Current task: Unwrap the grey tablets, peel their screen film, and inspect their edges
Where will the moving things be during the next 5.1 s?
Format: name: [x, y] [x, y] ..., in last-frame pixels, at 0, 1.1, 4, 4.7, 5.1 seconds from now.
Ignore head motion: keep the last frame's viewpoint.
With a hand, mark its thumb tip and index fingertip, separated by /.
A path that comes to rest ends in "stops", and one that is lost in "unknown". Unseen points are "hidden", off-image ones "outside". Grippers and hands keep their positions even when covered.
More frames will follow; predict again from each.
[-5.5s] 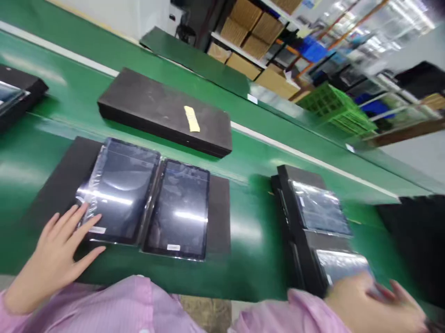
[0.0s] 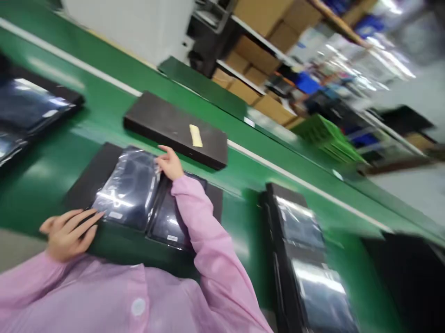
grey tablet: [172, 215] [172, 215] [172, 215] [171, 195] [170, 201]
clear screen film: [127, 187] [127, 190] [152, 189] stops
clear screen film: [172, 215] [172, 215] [134, 201] [173, 194] [170, 201]
left hand: [94, 223]/[102, 217] [99, 228]/[108, 219] [141, 234]/[144, 230] [181, 207]/[183, 194] [94, 188]/[86, 173]
right hand: [152, 160]/[152, 149] [159, 161]/[161, 159] [170, 224]/[169, 215] [198, 247]/[199, 240] [190, 233]/[185, 239]

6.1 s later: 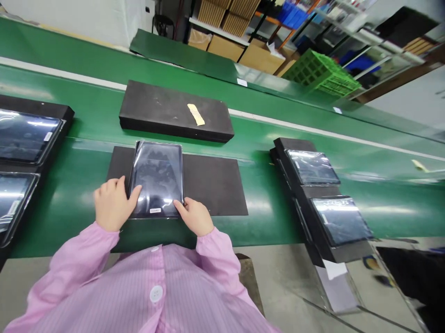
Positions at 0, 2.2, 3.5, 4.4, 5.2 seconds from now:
grey tablet: [134, 179] [194, 161] [216, 188] [215, 192] [228, 191]
grey tablet: [158, 180] [191, 161] [220, 188] [219, 192] [225, 191]
left hand: [137, 187]/[124, 179] [181, 96]/[185, 126] [221, 129]/[207, 148] [224, 136]/[207, 151] [248, 146]/[216, 152]
right hand: [174, 201]/[185, 211] [214, 181]/[215, 161] [222, 193]/[244, 179] [222, 199]/[239, 173] [237, 175]/[256, 144]

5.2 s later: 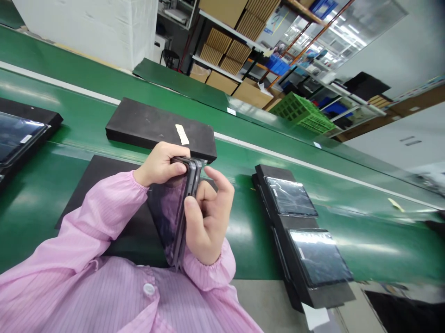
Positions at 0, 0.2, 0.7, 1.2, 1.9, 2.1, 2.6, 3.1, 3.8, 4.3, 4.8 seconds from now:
grey tablet: [189, 211] [194, 207] [195, 209] [165, 165] [166, 159] [167, 160] [166, 158] [173, 171] [173, 193] [182, 185] [167, 178]
grey tablet: [172, 211] [176, 206] [177, 203] [157, 167] [159, 161] [159, 161] [159, 160] [165, 172] [165, 194] [167, 185] [157, 179]
right hand: [189, 196]/[203, 168] [204, 188]/[210, 161] [180, 203]/[198, 160] [158, 233]/[161, 182] [169, 199]/[159, 184] [170, 199]/[161, 185] [170, 199]/[160, 183] [168, 193]/[168, 163] [173, 199]/[172, 167] [151, 215]/[172, 166] [148, 240]/[162, 173]

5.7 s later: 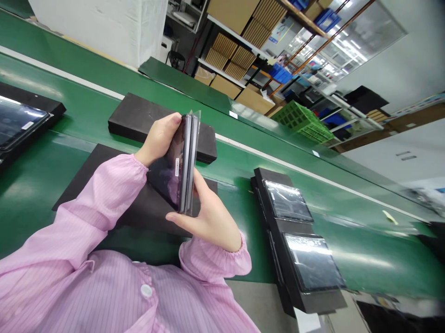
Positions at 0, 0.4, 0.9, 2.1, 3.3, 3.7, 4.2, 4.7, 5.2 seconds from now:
grey tablet: [191, 165] [197, 172] [199, 168] [213, 161] [218, 150] [218, 151] [218, 150] [203, 164] [197, 170]
grey tablet: [172, 165] [175, 173] [176, 170] [188, 161] [197, 153] [197, 153] [197, 152] [192, 160] [186, 163]
left hand: [180, 112]/[173, 133] [185, 120]/[182, 139] [187, 121]/[185, 140] [203, 120]/[192, 133] [202, 115]/[189, 126] [200, 114]/[188, 125] [200, 113]/[187, 125] [196, 114]/[184, 127] [200, 117]/[187, 130]
right hand: [164, 216]/[182, 158] [194, 189]/[188, 168] [194, 176]/[184, 168] [215, 181]/[201, 162] [222, 163]/[207, 165] [223, 158]/[213, 171] [223, 165]/[208, 165] [205, 183]/[200, 159] [193, 191]/[193, 158]

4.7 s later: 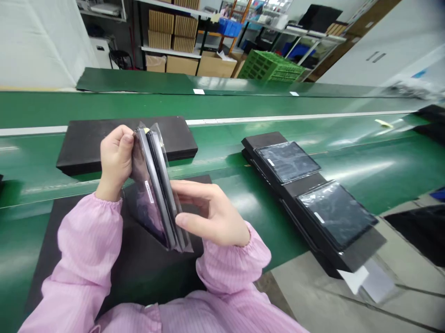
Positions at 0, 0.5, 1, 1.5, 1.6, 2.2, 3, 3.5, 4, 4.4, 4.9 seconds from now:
grey tablet: [165, 189] [157, 203] [150, 213] [173, 180] [174, 170] [174, 154] [120, 143] [89, 155] [91, 155] [91, 152] [89, 152]
grey tablet: [149, 191] [139, 203] [136, 211] [149, 187] [148, 179] [155, 173] [113, 168] [90, 178] [93, 178] [94, 177] [91, 175]
yellow sticker strip: [161, 137] [161, 137] [161, 137] [161, 137] [161, 137] [161, 137] [161, 137] [150, 139] [159, 147] [168, 146] [167, 148]
left hand: [128, 131]/[132, 146] [129, 135]/[134, 150] [127, 136]/[135, 151] [132, 129]/[134, 145] [131, 126]/[135, 140] [130, 128]/[137, 136] [66, 115]/[74, 147] [5, 130]/[46, 157] [6, 132]/[49, 156] [3, 133]/[49, 156] [2, 138]/[46, 158]
right hand: [171, 222]/[153, 191] [157, 245]/[142, 194] [147, 260]/[136, 198] [174, 199]/[155, 171] [180, 187]/[160, 167] [184, 168]/[170, 161] [217, 145]/[213, 154] [159, 143]/[164, 139] [166, 147]/[170, 143] [171, 153]/[176, 148] [172, 151]/[176, 147]

